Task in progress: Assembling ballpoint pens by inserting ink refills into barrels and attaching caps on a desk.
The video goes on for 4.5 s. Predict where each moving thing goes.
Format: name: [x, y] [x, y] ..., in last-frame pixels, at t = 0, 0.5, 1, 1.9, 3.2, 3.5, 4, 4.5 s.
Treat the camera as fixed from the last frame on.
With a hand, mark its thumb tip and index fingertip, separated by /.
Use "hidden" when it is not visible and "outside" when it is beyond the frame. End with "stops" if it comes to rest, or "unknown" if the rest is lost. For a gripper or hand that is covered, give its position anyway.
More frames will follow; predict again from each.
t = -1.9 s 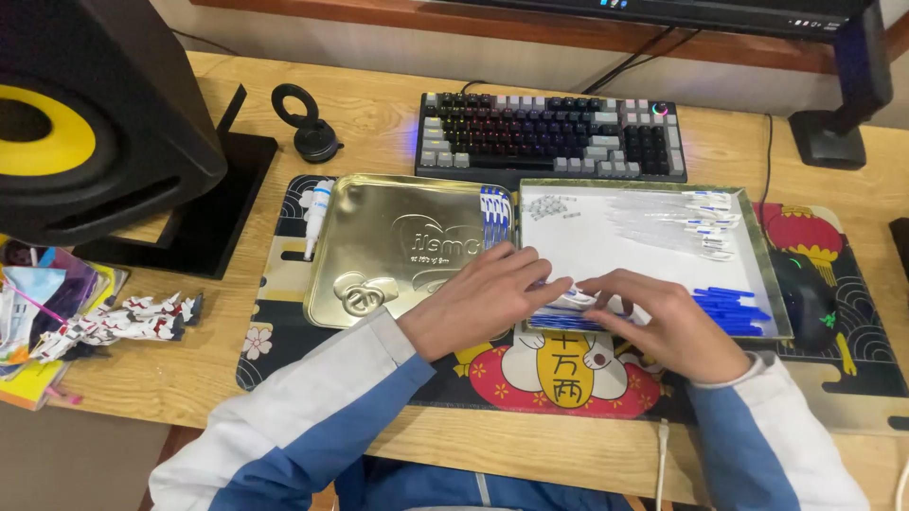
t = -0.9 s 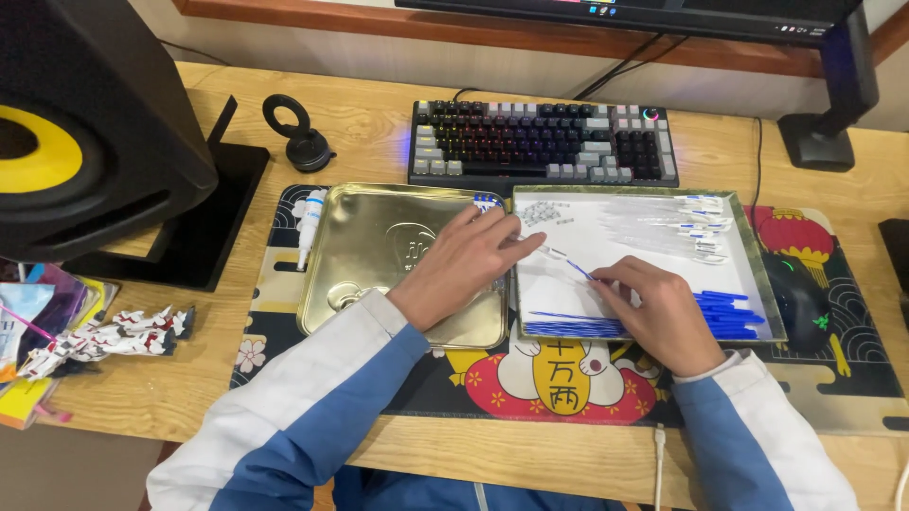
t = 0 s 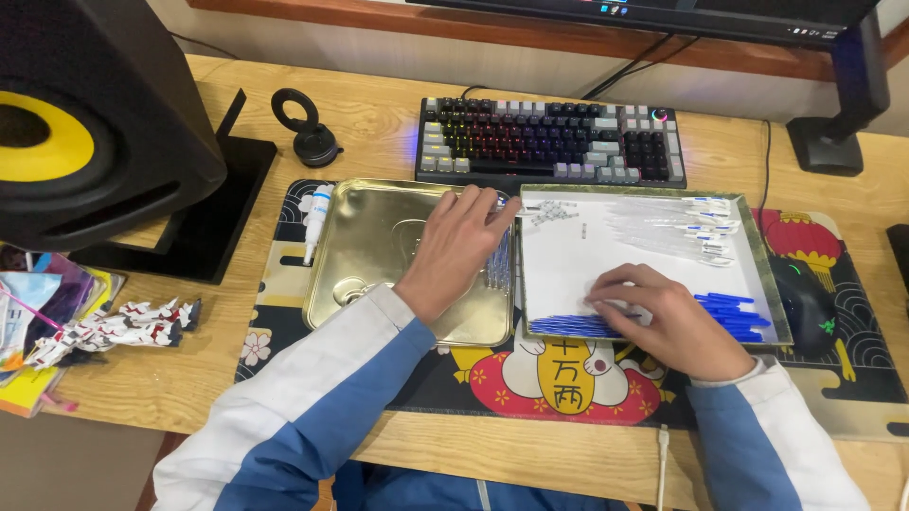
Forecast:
clear pen barrel with white clip: [517, 212] [516, 219] [522, 220] [674, 221] [688, 218] hidden hidden hidden
clear pen barrel with white clip: hidden hidden hidden hidden hidden [485, 220] [482, 221] [464, 217]
left hand: [486, 221]/[515, 206] [486, 225]/[517, 203] [483, 230]/[517, 210] [516, 254]/[536, 217] [488, 254]/[489, 233] [487, 255]/[485, 237] [490, 254]/[490, 227] [454, 246]/[453, 235]
right hand: [596, 314]/[586, 302] [556, 282]/[556, 240] [562, 260]/[565, 231] [689, 224]/[686, 208] [707, 226]/[706, 210] [656, 249]/[649, 232] [625, 272]/[611, 259] [614, 279]/[599, 269]

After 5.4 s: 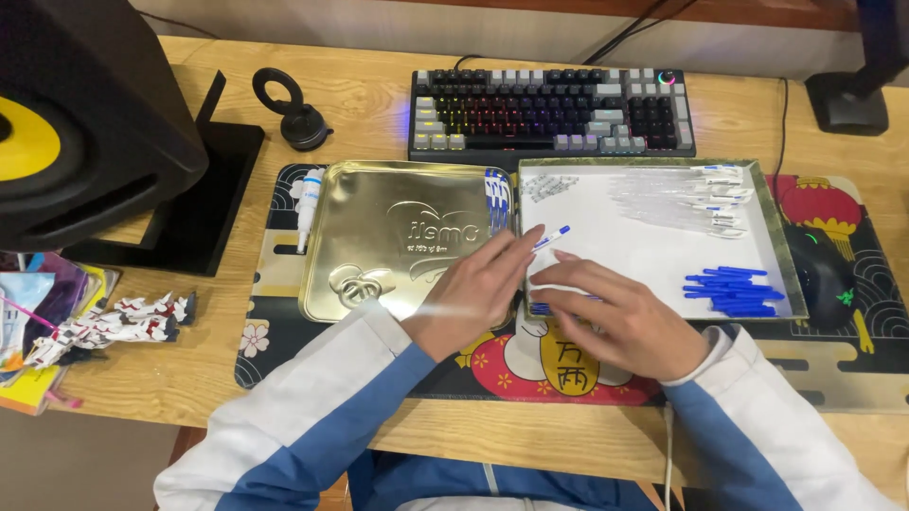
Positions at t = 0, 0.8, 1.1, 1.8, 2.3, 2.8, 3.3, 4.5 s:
clear pen barrel with white clip: [541, 244] [547, 255] [549, 254] [551, 274] [542, 262] [545, 262] [555, 271] [506, 196]
blue pen plunger: [564, 230] [568, 240] [567, 236] [571, 269] [629, 250] [733, 276] hidden hidden
thin blue ink refill: hidden hidden hidden hidden [585, 252] [581, 257] [575, 270] [576, 265]
left hand: [527, 266]/[547, 235] [527, 285]/[551, 246] [523, 290]/[550, 247] [512, 283]/[562, 257] [516, 273]/[544, 251] [514, 274]/[545, 251] [521, 269]/[560, 263] [476, 202]/[517, 189]
right hand: [551, 314]/[529, 302] [535, 322]/[529, 324] [530, 319]/[529, 326] [594, 267]/[581, 266] [656, 266]/[648, 245] [762, 294]/[742, 281] [589, 307]/[575, 263] [621, 284]/[619, 269]

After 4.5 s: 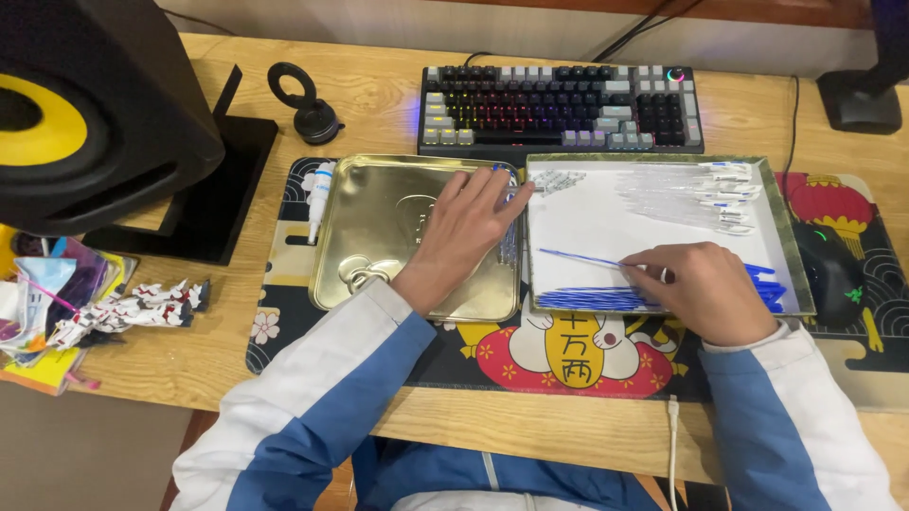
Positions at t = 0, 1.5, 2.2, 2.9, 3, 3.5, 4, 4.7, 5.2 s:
clear pen barrel with white clip: [514, 189] [512, 186] [509, 184] [543, 231] [550, 241] [678, 180] [695, 186] hidden hidden
left hand: [484, 194]/[525, 181] [483, 198]/[513, 185] [480, 198]/[510, 180] [528, 240]/[546, 234] [533, 246]/[551, 242] [507, 224]/[535, 205] [492, 229]/[508, 201] [491, 231]/[497, 208] [497, 232]/[492, 216]
right hand: [627, 278]/[626, 263] [588, 220]/[589, 206] [585, 214]/[589, 202] [550, 256]/[545, 231] [558, 253]/[552, 239] [717, 190]/[721, 177] [730, 194]/[736, 179] [724, 193]/[726, 182] [714, 193]/[711, 184]

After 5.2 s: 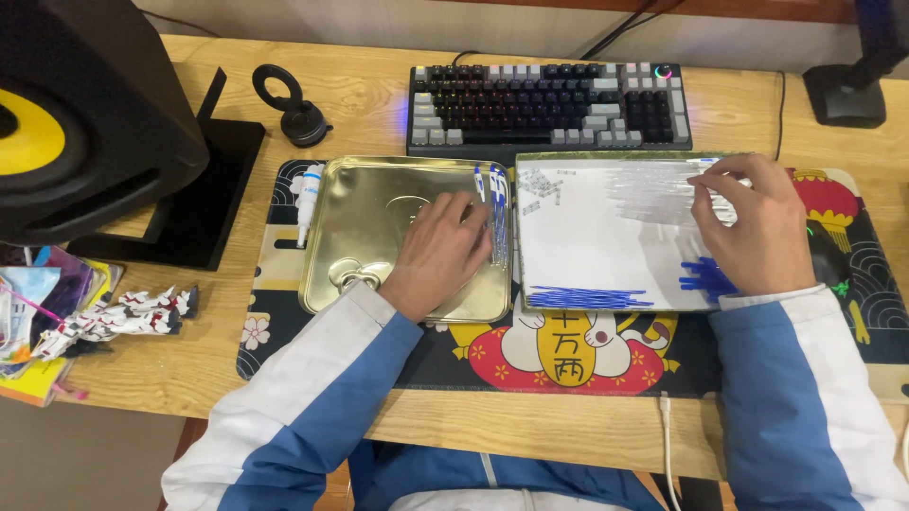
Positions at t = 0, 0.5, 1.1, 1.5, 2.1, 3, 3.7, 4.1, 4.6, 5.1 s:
clear pen barrel with white clip: [480, 192] [466, 202] [505, 220] [541, 242] [540, 237] [541, 243] [548, 244] [564, 278] [538, 251] [538, 273]
blue pen plunger: [477, 170] [473, 186] [516, 207] [556, 228] [557, 225] [557, 231] [564, 233] [604, 229] [652, 225] [659, 229]
left hand: [486, 232]/[482, 215] [455, 223]/[459, 195] [502, 235]/[508, 212] [529, 262]/[549, 235] [523, 264]/[548, 227] [521, 278]/[547, 231] [523, 286]/[548, 233] [538, 291]/[575, 267] [519, 260]/[536, 239] [524, 282]/[576, 250]
right hand: [701, 189]/[697, 180] [682, 191]/[675, 185] [553, 280]/[541, 270] [530, 307]/[520, 298] [534, 310]/[522, 304] [530, 311]/[522, 307] [551, 286]/[554, 318] [578, 250]/[597, 310] [673, 208]/[662, 230] [679, 213]/[671, 221]

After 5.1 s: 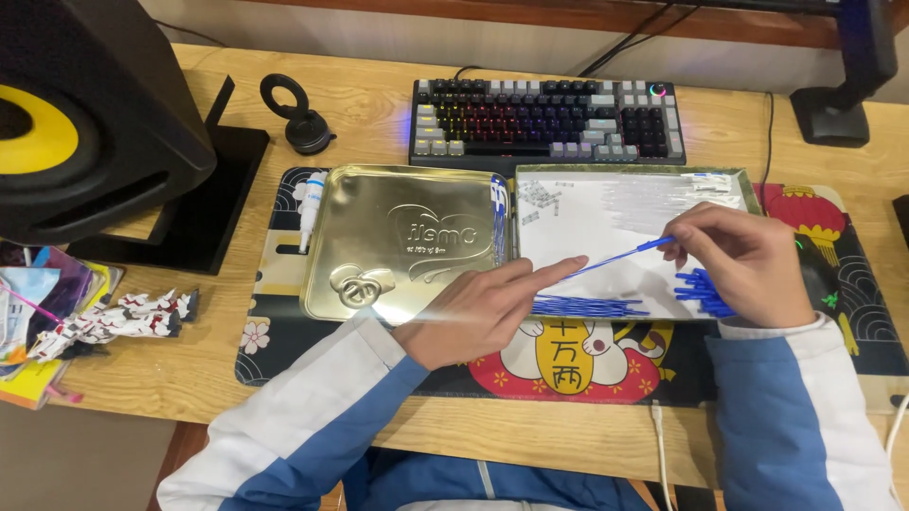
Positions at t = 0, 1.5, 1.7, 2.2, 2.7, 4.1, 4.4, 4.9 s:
clear pen barrel with white clip: [540, 284] hidden hidden hidden [521, 247] hidden [613, 246] [655, 187]
thin blue ink refill: [604, 261] [588, 265] [583, 278] [579, 275] [582, 284] [598, 291] stops
left hand: [525, 293]/[577, 262] [540, 288]/[557, 266] [537, 296]/[558, 273] [536, 286]/[550, 257] [516, 257]/[527, 230] [525, 168]/[530, 173] [574, 245]/[610, 219] [487, 257]/[495, 212]
right hand: [676, 228]/[668, 236] [668, 277]/[659, 253] [607, 301]/[589, 275] [616, 290]/[600, 279] [606, 290]/[590, 275] [594, 299]/[587, 298] [600, 271]/[597, 251] [685, 209]/[689, 192]

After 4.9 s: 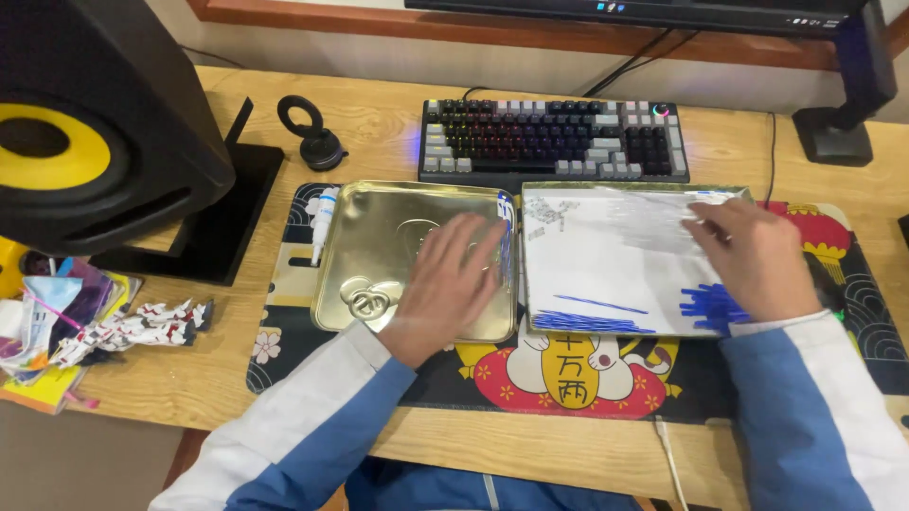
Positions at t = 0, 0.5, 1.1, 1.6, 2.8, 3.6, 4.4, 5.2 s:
clear pen barrel with white clip: [656, 204] [685, 199] stops
clear pen with white clip and blue plunger: hidden [504, 222] [504, 220] [497, 230] [547, 268] [539, 259] [540, 267] [548, 296]
left hand: [493, 270]/[501, 226] [476, 269]/[487, 250] [492, 281]/[509, 248] [499, 286]/[498, 259] [528, 296]/[545, 268] [514, 289]/[529, 256] [521, 298]/[531, 263] [533, 308]/[535, 292]
right hand: [688, 226]/[692, 209] [711, 229]/[727, 214] [718, 226]/[720, 216] [703, 232]/[702, 224] [523, 340]/[511, 333] [510, 335]/[527, 343] [538, 320]/[544, 337] [578, 305]/[625, 328]

